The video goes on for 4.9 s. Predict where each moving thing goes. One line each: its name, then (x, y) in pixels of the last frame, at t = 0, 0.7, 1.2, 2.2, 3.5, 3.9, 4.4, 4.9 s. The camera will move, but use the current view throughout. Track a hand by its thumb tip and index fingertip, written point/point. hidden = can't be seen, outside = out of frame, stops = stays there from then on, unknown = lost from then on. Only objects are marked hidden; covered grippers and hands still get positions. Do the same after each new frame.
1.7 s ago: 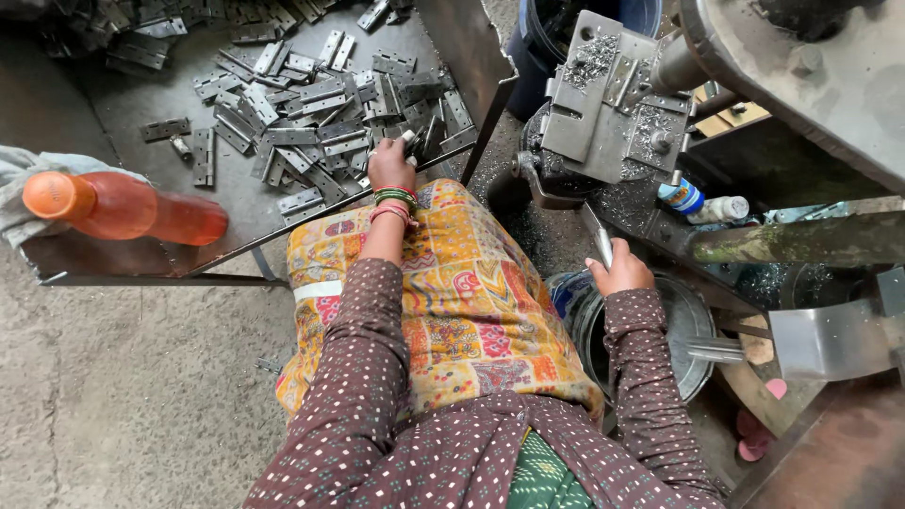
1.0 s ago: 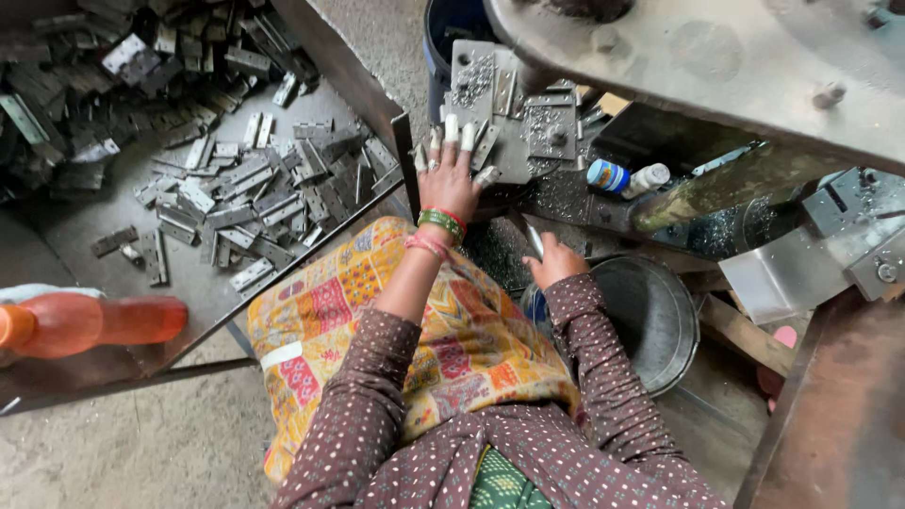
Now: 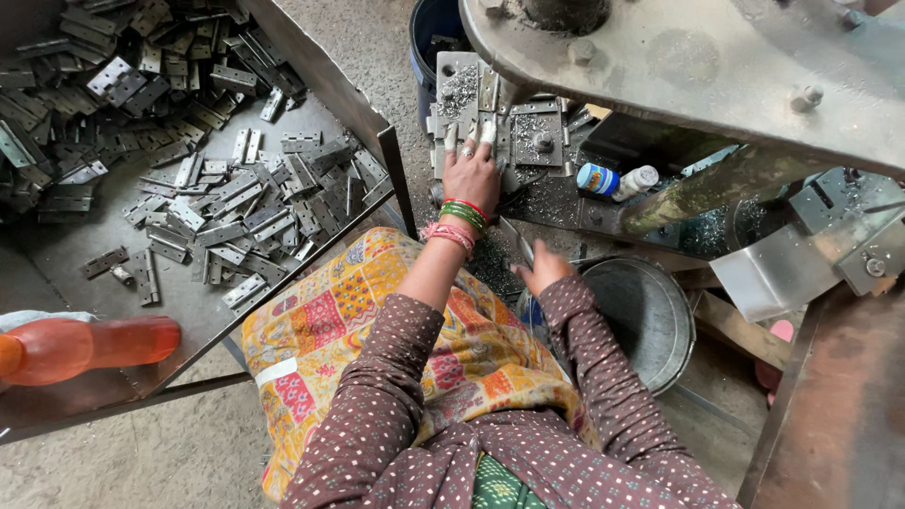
metal lever handle: (525, 249) (521, 263) (524, 250) (523, 239) (514, 265) (523, 253) (526, 251) (522, 259)
steel hinge: (488, 133) (488, 99) (487, 96) (500, 158) (487, 125) (489, 108) (490, 109) (490, 97)
left hand: (490, 167)/(490, 160) (494, 149)/(492, 148) (487, 142)/(490, 142) (483, 167)/(486, 152) (492, 158)/(490, 144) (492, 141)/(491, 128) (489, 156)/(490, 154) (492, 144)/(491, 141)
right hand: (515, 271)/(538, 258) (516, 276)/(534, 263) (518, 275)/(536, 261) (525, 247)/(539, 229) (511, 278)/(530, 266) stops

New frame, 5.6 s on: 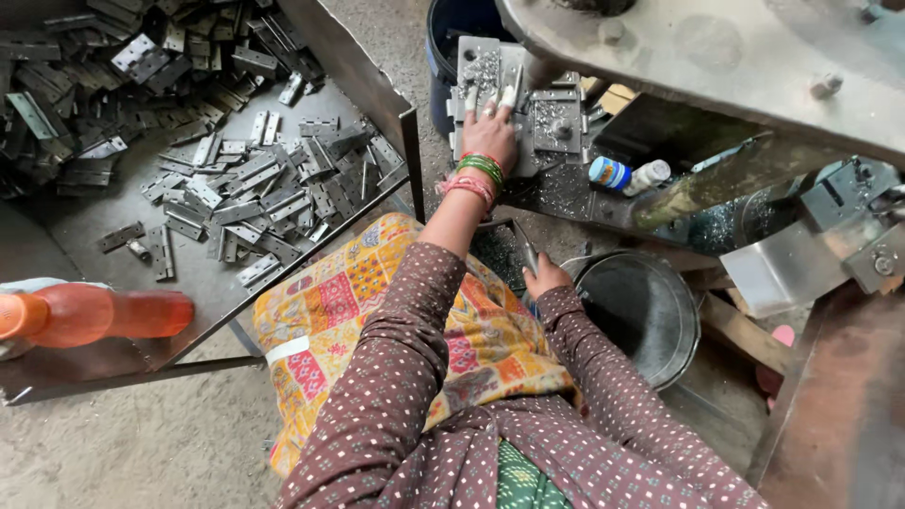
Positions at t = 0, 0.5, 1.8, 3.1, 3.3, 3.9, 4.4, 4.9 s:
metal lever handle: (530, 256) (563, 231) (532, 239) (533, 250) (524, 262) (523, 260) (531, 238) (529, 238)
steel hinge: hidden hidden (505, 146) (505, 102) (505, 92) (506, 88) (504, 150) (503, 124)
left hand: (509, 134)/(508, 134) (398, 173)/(381, 150) (510, 187)/(506, 167) (511, 133)/(506, 131) (509, 143)/(506, 144) (503, 135)/(502, 131) (503, 189)/(500, 176) (496, 146)/(499, 125)
right hand: (523, 268)/(540, 258) (556, 254)/(579, 244) (520, 262)/(547, 245) (524, 268)/(546, 260) (520, 277)/(537, 267) (518, 276)/(535, 266) (521, 259)/(547, 249) (520, 259)/(545, 250)

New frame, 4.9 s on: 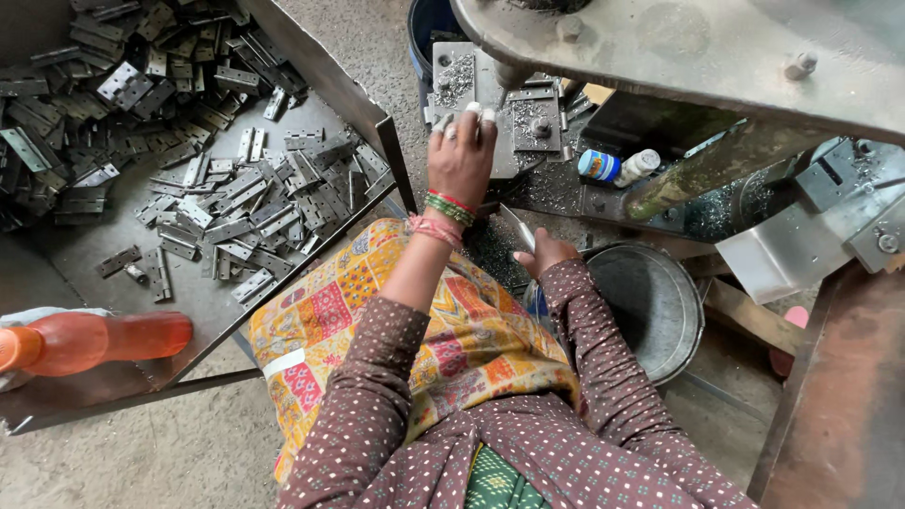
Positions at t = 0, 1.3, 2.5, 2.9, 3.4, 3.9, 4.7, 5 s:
metal lever handle: (525, 235) (524, 255) (532, 258) (557, 231) (560, 235) (539, 233) (530, 229) (529, 231)
steel hinge: (482, 124) (487, 118) (487, 86) (492, 90) (492, 90) (492, 90) (492, 90) (488, 77)
steel hinge: hidden hidden hidden hidden (328, 185) (396, 152) (493, 140) (490, 121)
left hand: (481, 145)/(483, 125) (493, 151)/(493, 149) (502, 142)/(499, 137) (389, 193)/(366, 162) (348, 204)/(344, 185) (398, 173)/(405, 162) (499, 173)/(496, 155) (493, 145)/(492, 138)
right hand: (516, 257)/(541, 246) (518, 272)/(537, 255) (524, 271)/(542, 257) (556, 255)/(577, 241) (558, 258)/(579, 245) (536, 254)/(557, 242) (526, 253)/(548, 237) (523, 256)/(547, 242)

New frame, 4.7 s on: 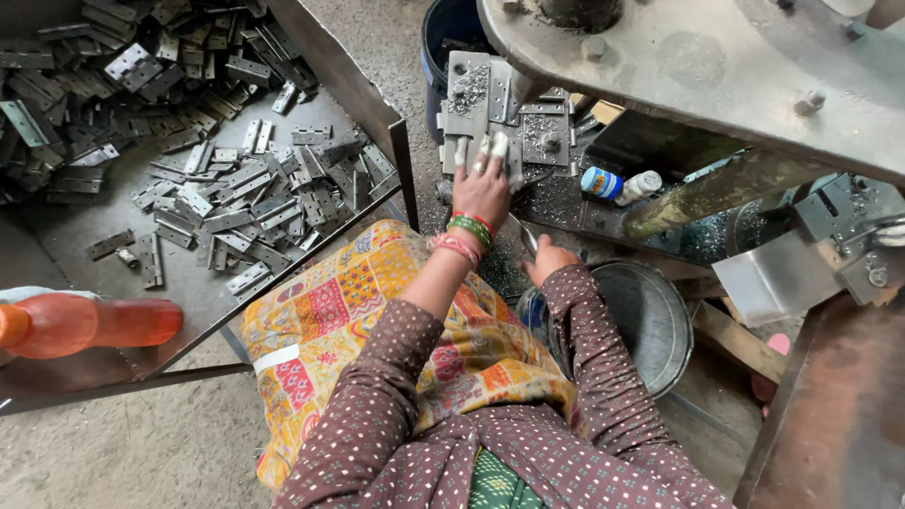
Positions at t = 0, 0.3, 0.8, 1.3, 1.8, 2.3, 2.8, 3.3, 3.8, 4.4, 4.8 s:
metal lever handle: (529, 240) (527, 243) (525, 261) (521, 268) (523, 267) (527, 259) (529, 242) (526, 240) (525, 242) (522, 262) (526, 261)
steel hinge: (499, 150) (496, 131) (498, 119) (499, 111) (501, 95) (501, 99) (504, 109) (506, 167) (484, 152) (496, 136) (499, 126)
left hand: (503, 183)/(500, 165) (498, 155)/(497, 148) (499, 163)/(499, 159) (500, 155)/(499, 147) (500, 143)/(499, 143) (498, 146)/(498, 143) (495, 159)/(495, 158) (499, 180)/(500, 160) (488, 178)/(472, 150) (499, 161)/(498, 152) (498, 161)/(498, 156)
right hand: (523, 264)/(545, 250) (520, 267)/(544, 254) (517, 280)/(539, 265) (515, 283)/(534, 269) (518, 277)/(535, 266) (517, 275)/(538, 267) (518, 263)/(542, 257) (516, 260)/(541, 250) (515, 263)/(541, 253) (516, 277)/(535, 272) (518, 279)/(539, 264)

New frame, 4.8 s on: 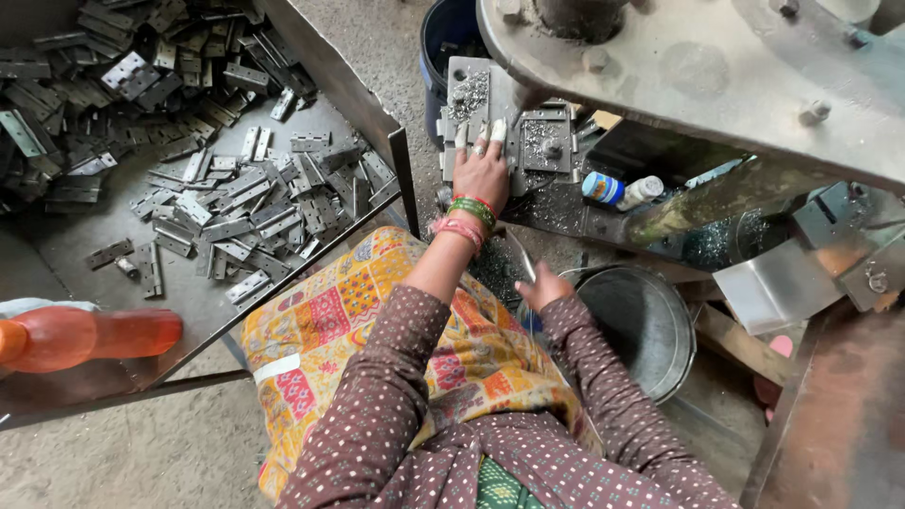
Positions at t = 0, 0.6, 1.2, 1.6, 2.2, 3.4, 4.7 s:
metal lever handle: (527, 264) (526, 265) (533, 270) (557, 244) (553, 250) (526, 250) (526, 264)
steel hinge: (499, 130) (501, 120) (512, 105) (529, 106) (529, 106) (497, 96) hidden
steel hinge: hidden hidden hidden hidden (312, 216) (494, 139) (499, 104)
left hand: (498, 165)/(499, 160) (502, 166)/(500, 164) (507, 163)/(505, 156) (359, 202)/(324, 192) (334, 222)/(330, 214) (498, 168)/(498, 164) (498, 147)/(498, 145)
right hand: (519, 283)/(540, 268) (517, 282)/(538, 270) (522, 283)/(542, 273) (547, 270)/(574, 257) (544, 274)/(570, 264) (516, 273)/(542, 261) (518, 280)/(538, 269)

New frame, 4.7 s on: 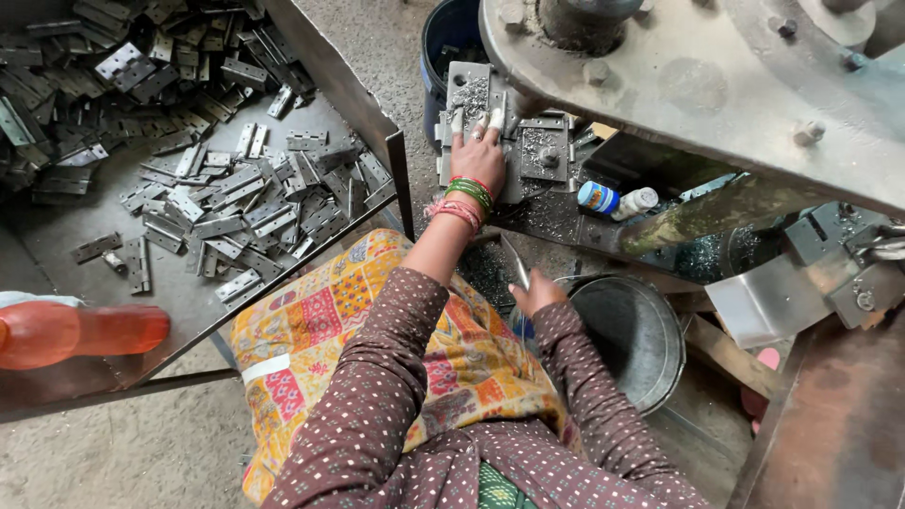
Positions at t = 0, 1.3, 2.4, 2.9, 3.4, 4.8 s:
metal lever handle: (520, 270) (520, 256) (519, 273) (513, 279) (517, 277) (560, 250)
steel hinge: (498, 110) (467, 145) (501, 135) (499, 132) (499, 117) (545, 107)
left hand: (496, 153)/(496, 151) (479, 174)/(471, 154) (498, 169)/(498, 164) (498, 173)/(498, 172) (498, 155)/(498, 156) (331, 205)/(302, 181)
right hand: (512, 286)/(532, 275) (509, 277)/(535, 268) (510, 289)/(530, 279) (507, 288)/(524, 281) (510, 286)/(529, 277) (560, 274)/(580, 263)

